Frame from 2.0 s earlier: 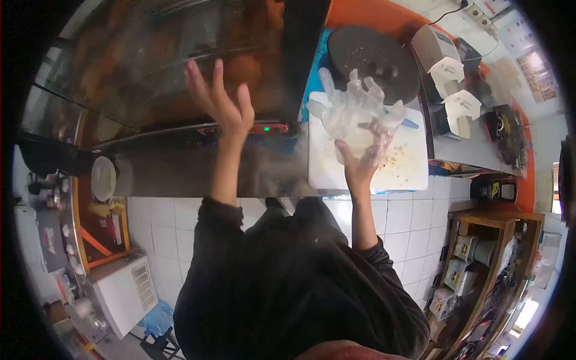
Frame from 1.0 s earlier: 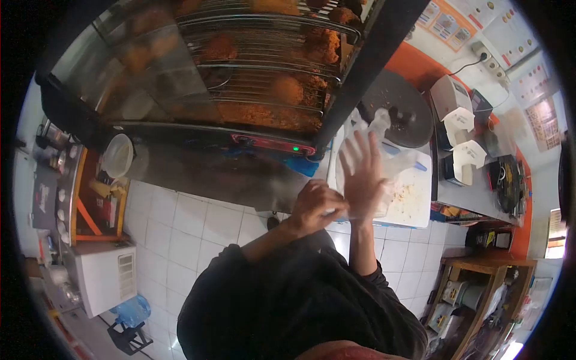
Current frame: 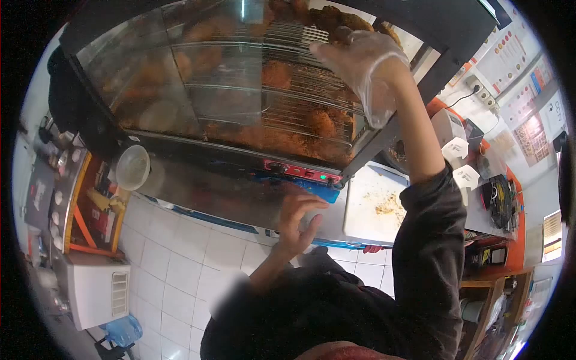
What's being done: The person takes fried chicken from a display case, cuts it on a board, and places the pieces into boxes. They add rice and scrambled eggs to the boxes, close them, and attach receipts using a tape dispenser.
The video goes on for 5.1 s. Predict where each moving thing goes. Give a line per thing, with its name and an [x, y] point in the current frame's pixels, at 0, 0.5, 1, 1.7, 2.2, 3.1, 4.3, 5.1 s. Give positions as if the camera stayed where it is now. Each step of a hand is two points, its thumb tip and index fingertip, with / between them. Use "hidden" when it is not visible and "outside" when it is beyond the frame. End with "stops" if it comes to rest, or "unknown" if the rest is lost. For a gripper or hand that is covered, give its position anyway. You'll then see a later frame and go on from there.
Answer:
round fried chicken piece: hidden hidden [342, 86] [376, 209] stops
round fried chicken piece: hidden hidden hidden [383, 222] [398, 201] stops
blue kitchen knife: [420, 183] [420, 183] [420, 183] [420, 183] [406, 177] [421, 197] [407, 200] [378, 214]
left hand: [319, 214]/[321, 206] [294, 217]/[300, 215] [294, 211]/[301, 209] [364, 210]/[364, 209] [383, 212]/[374, 200] [406, 202]/[396, 182] [402, 196]/[403, 180] [387, 200]/[389, 182]
right hand: [344, 52]/[341, 30] [327, 49]/[322, 32] [352, 90]/[335, 63] [382, 222]/[390, 212] [420, 186]/[418, 179] [424, 220]/[422, 204] [416, 217]/[414, 199] [392, 233]/[390, 224]

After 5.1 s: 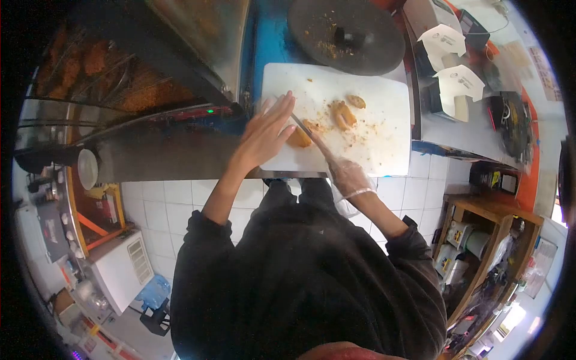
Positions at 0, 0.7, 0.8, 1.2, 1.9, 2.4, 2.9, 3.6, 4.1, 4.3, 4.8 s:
round fried chicken piece: [301, 134] [301, 134] [301, 134] [305, 131] [354, 104] [450, 101] stops
round fried chicken piece: [345, 113] [345, 113] [345, 113] [326, 117] [357, 110] [449, 98] stops
blue kitchen knife: [311, 136] [314, 81] [308, 73] stops
left hand: [291, 126]/[291, 97] [284, 135]/[279, 115] [282, 143]/[280, 131] [295, 146]/[292, 134] [279, 135]/[280, 127] [297, 123]/[295, 118] [292, 137]/[290, 133] [310, 129]/[312, 123] [173, 158]/[174, 165] [84, 141]/[89, 139] unknown
right hand: [327, 165]/[325, 151] [338, 94]/[315, 76] [331, 88]/[325, 65] [303, 136]/[325, 103] [343, 112]/[350, 93] [449, 103]/[447, 94] [355, 152]/[345, 140] [455, 97]/[454, 90] [161, 94]/[98, 92] unknown

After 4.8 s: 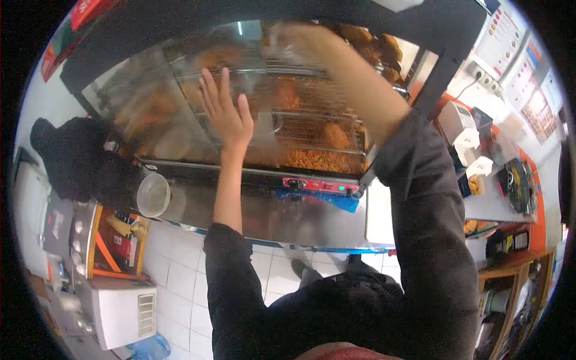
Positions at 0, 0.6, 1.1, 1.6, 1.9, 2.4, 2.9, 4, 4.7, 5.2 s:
sliding glass door: [225, 97] [259, 109] [349, 116] hidden hidden hidden hidden hidden hidden hidden
blue kitchen knife: [392, 173] [392, 173] [393, 173] [415, 203] [416, 208] [416, 212] [415, 216] [414, 204] [403, 199] [409, 181]
long fried chicken fillet: hidden [404, 200] [402, 213] stops
left hand: [242, 93]/[225, 69] [285, 92]/[260, 66] [387, 111]/[374, 82] [414, 202]/[411, 181] [408, 217]/[400, 199] unknown
right hand: [275, 46]/[276, 39] [410, 202]/[406, 198] [406, 182]/[403, 175] [432, 205]/[420, 197] [432, 205]/[419, 203] [434, 209]/[420, 206] [432, 213]/[424, 212] [429, 207]/[418, 203] [417, 197]/[417, 196] [416, 215]/[414, 184]

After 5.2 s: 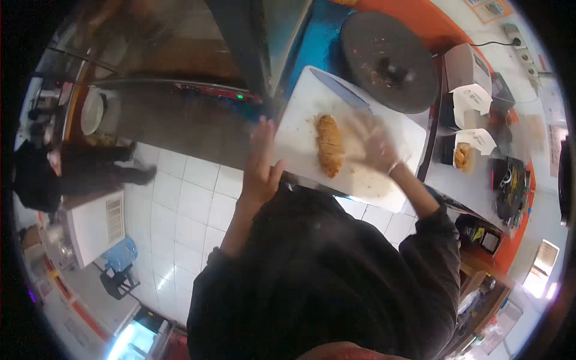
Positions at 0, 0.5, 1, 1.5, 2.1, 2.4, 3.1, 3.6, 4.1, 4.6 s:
long fried chicken fillet: [329, 146] [328, 121] [479, 101] [467, 111] [464, 115] [464, 115] [464, 115] [464, 115] [464, 115] hidden
paper-wrapped rice ball: [55, 162] [55, 162] [55, 162] [55, 162] [55, 162] [299, 176] [455, 160] [468, 156] [459, 159] [459, 159]
paper-wrapped rice ball: hidden [127, 117] [127, 117] [127, 117] [127, 117] [239, 117] [235, 121] [453, 100] [459, 103] hidden
left hand: [285, 160]/[271, 123] [250, 181]/[235, 148] [337, 187]/[321, 165] [354, 209]/[348, 190] [306, 221]/[299, 216] [257, 177]/[253, 145] [373, 160]/[366, 127] [482, 127]/[492, 115] [461, 119]/[470, 113] [336, 296]/[333, 288]
right hand: [344, 158]/[348, 113] [323, 129]/[322, 115] [474, 105]/[473, 100] [473, 106]/[471, 99] [363, 168]/[357, 134] [311, 199]/[290, 165] [455, 151]/[444, 139] [464, 159]/[463, 148] [481, 176]/[485, 171] [413, 238]/[414, 227]

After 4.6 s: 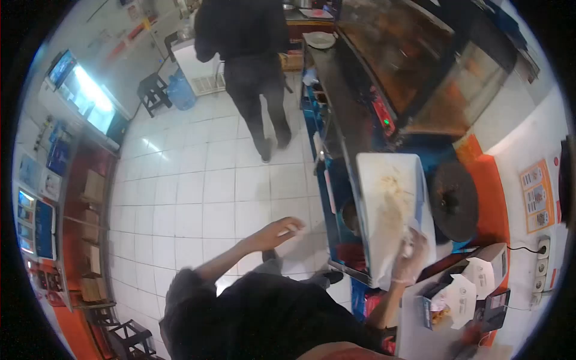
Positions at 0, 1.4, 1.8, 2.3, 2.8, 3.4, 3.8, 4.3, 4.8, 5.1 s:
sliding glass door: hidden [401, 53] [372, 29] [353, 25] [353, 25] [353, 25] [353, 25] [353, 25] [366, 32] [377, 29]
orange, green and white takeaway box: hidden hidden hidden hidden [305, 34] [305, 34] [342, 67] [343, 70] [344, 83] [344, 83]
fried chicken wing: hidden hidden hidden hidden hidden hidden [406, 78] [347, 91] stops
left hand: [297, 233]/[304, 226] [415, 68]/[418, 56] [378, 34]/[374, 21] [307, 51]/[308, 48] [307, 53]/[310, 55] [316, 78]/[319, 77] [331, 81]/[331, 81] [334, 78]/[334, 82] [363, 16]/[363, 15] [376, 21]/[370, 13]
right hand: [403, 241]/[411, 232] [407, 124]/[418, 119] [388, 74]/[390, 71] [397, 71]/[399, 70] [412, 86]/[416, 90] [425, 86]/[429, 88] [398, 78]/[403, 73] [343, 83]/[345, 79] [425, 146]/[432, 148] [425, 174]/[434, 178]

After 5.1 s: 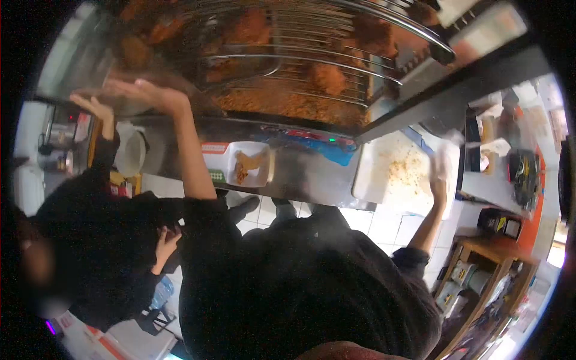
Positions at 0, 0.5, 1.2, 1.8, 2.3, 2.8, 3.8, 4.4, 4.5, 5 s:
sliding glass door: [148, 67] [278, 66] [302, 61] [302, 61] hidden hidden hidden hidden hidden hidden
orange, green and white takeaway box: [234, 164] [234, 164] [231, 158] [267, 190] [392, 216] [479, 224] [504, 169] stops
printed paper receipt: hidden hidden hidden hidden [455, 220] [500, 251] [517, 193] [514, 192] stops
left hand: [138, 79]/[111, 82] [325, 85]/[253, 60] [229, 174]/[220, 170] [263, 212]/[264, 206] [384, 221]/[381, 218] [479, 224]/[474, 224] [517, 195]/[515, 192] [512, 198]/[512, 195] [510, 197]/[510, 194] [508, 202]/[509, 198]
right hand: [437, 157]/[441, 144] [371, 82]/[371, 76] [428, 184]/[422, 174] [471, 190]/[487, 184] [477, 268]/[497, 267] [500, 257]/[511, 251] [518, 200]/[522, 191] [523, 182]/[523, 178] [522, 182]/[522, 178] [510, 181]/[511, 176]

